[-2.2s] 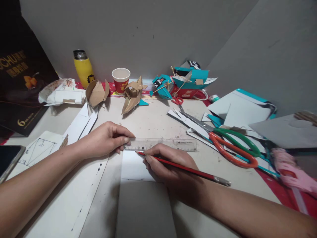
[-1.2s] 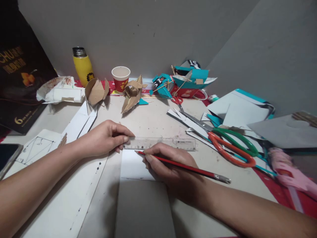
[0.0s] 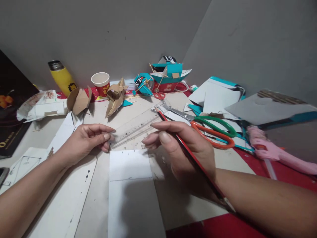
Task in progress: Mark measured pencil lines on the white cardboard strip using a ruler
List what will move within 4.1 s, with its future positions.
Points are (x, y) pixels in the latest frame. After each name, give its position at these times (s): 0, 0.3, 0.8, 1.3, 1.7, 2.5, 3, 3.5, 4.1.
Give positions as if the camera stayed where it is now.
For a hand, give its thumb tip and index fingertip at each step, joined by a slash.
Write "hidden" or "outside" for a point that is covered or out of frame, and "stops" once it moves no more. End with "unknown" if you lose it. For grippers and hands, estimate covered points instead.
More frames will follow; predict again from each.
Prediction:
clear plastic ruler: (138, 124) (139, 119) (138, 116) (144, 117) (152, 131) (132, 125) (135, 137) (150, 162) (151, 166)
red and black pencil: (193, 159) (202, 156) (197, 139) (187, 129) (193, 135) (183, 145) (209, 144) (198, 222) (179, 226)
left hand: (113, 137)/(114, 132) (111, 136)/(111, 130) (111, 137)/(112, 129) (110, 138)/(111, 131) (114, 146)/(116, 142) (108, 143)/(103, 144) (113, 158)/(109, 155) (117, 170)/(118, 172) (119, 170)/(121, 171)
right hand: (160, 135)/(151, 127) (165, 129)/(154, 124) (165, 115)/(159, 125) (165, 111)/(160, 116) (160, 114)/(158, 122) (147, 133)/(147, 141) (154, 138)/(142, 142) (148, 227)/(140, 235) outside

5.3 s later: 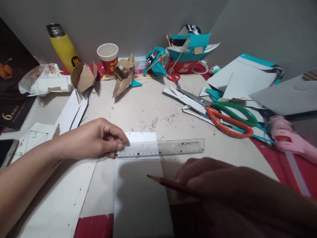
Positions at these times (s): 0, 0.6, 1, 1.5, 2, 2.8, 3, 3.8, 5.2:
red and black pencil: (183, 189) (216, 195) (212, 194) (208, 192) (207, 190) (207, 190) (207, 188) (215, 197) (207, 192)
right hand: (191, 187)/(181, 185) (158, 171)/(159, 177) (156, 171)/(154, 174) (154, 170)/(153, 173) (154, 169)/(152, 173) (155, 168)/(154, 172) (155, 169)/(153, 173) (157, 169)/(151, 170) (153, 170)/(148, 170)

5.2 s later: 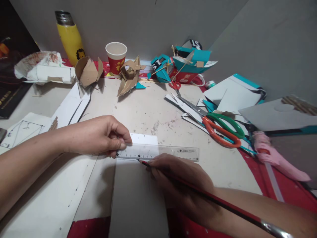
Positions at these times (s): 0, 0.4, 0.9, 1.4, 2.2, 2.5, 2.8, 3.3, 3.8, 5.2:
red and black pencil: (211, 196) (219, 202) (225, 190) (196, 202) (202, 201) (193, 203) (189, 208) (187, 217) (178, 209) (190, 205)
right hand: (156, 172)/(151, 171) (164, 174)/(155, 173) (160, 175)/(153, 181) (147, 185)/(137, 186) (151, 177)/(143, 174) (149, 177)/(141, 173) (150, 180)/(142, 178) (149, 190)/(137, 183) (145, 189)/(134, 178) (148, 178)/(143, 178)

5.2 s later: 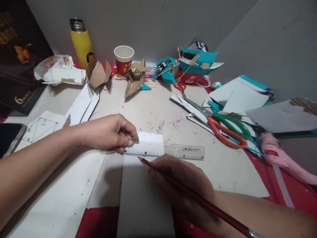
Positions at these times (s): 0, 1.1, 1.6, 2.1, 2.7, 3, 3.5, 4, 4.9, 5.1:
clear plastic ruler: (164, 149) (163, 148) (163, 149) (163, 149) (170, 144) (181, 142) (183, 144) (200, 149) (196, 152) (197, 152)
red and black pencil: (196, 197) (197, 195) (198, 192) (204, 191) (270, 186) (287, 192) (314, 200) outside stops
left hand: (135, 147)/(137, 148) (134, 145)/(136, 148) (135, 145)/(137, 148) (135, 145)/(137, 148) (137, 141)/(138, 142) (144, 139)/(145, 143) (150, 141)/(153, 144) (164, 142)/(164, 144) stops
right hand: (155, 172)/(150, 172) (153, 170)/(150, 170) (154, 169)/(150, 167) (156, 169)/(152, 169) (196, 161)/(188, 166) (202, 166)/(199, 167) (215, 165)/(215, 166) (222, 162)/(222, 167) stops

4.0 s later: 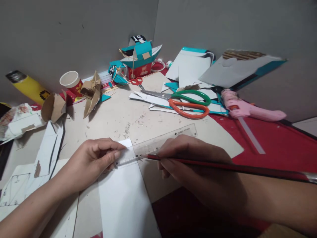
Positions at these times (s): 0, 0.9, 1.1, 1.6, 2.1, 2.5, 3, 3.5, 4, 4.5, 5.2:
clear plastic ruler: (156, 145) (157, 147) (158, 147) (161, 146) (162, 147) (161, 149) (160, 150) (159, 149) (159, 145) (156, 145) (155, 144)
red and black pencil: (230, 167) (230, 167) (228, 168) (225, 172) (219, 181) (180, 184) (180, 191) (177, 190) (176, 192) (178, 192) (176, 189)
left hand: (122, 154)/(127, 153) (128, 152)/(132, 154) (128, 152)/(132, 153) (129, 153)/(133, 154) (129, 153)/(135, 153) (129, 154)/(135, 154) (128, 154)/(136, 153) (128, 154)/(135, 154) (127, 153)/(133, 154) stops
right hand: (161, 157)/(158, 164) (161, 158)/(156, 162) (161, 158)/(157, 163) (161, 161)/(156, 164) (157, 171)/(148, 171) (142, 178)/(133, 176) (139, 177)/(133, 179) (139, 178)/(133, 178) (138, 177)/(133, 180) (138, 177)/(133, 180) (138, 177)/(131, 177)

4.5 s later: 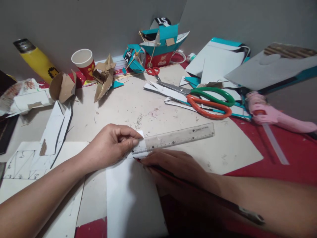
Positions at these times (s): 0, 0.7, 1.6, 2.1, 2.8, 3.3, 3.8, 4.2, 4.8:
clear plastic ruler: (173, 138) (172, 137) (175, 137) (135, 115) outside (44, 137) (82, 119) (55, 137) (87, 150)
red and black pencil: (197, 189) (195, 186) (191, 207) (188, 221) (191, 227) (192, 229) (192, 227) (188, 221) hidden
left hand: (140, 143)/(143, 144) (139, 141)/(143, 143) (139, 142)/(140, 142) (71, 176)/(72, 152) outside unknown

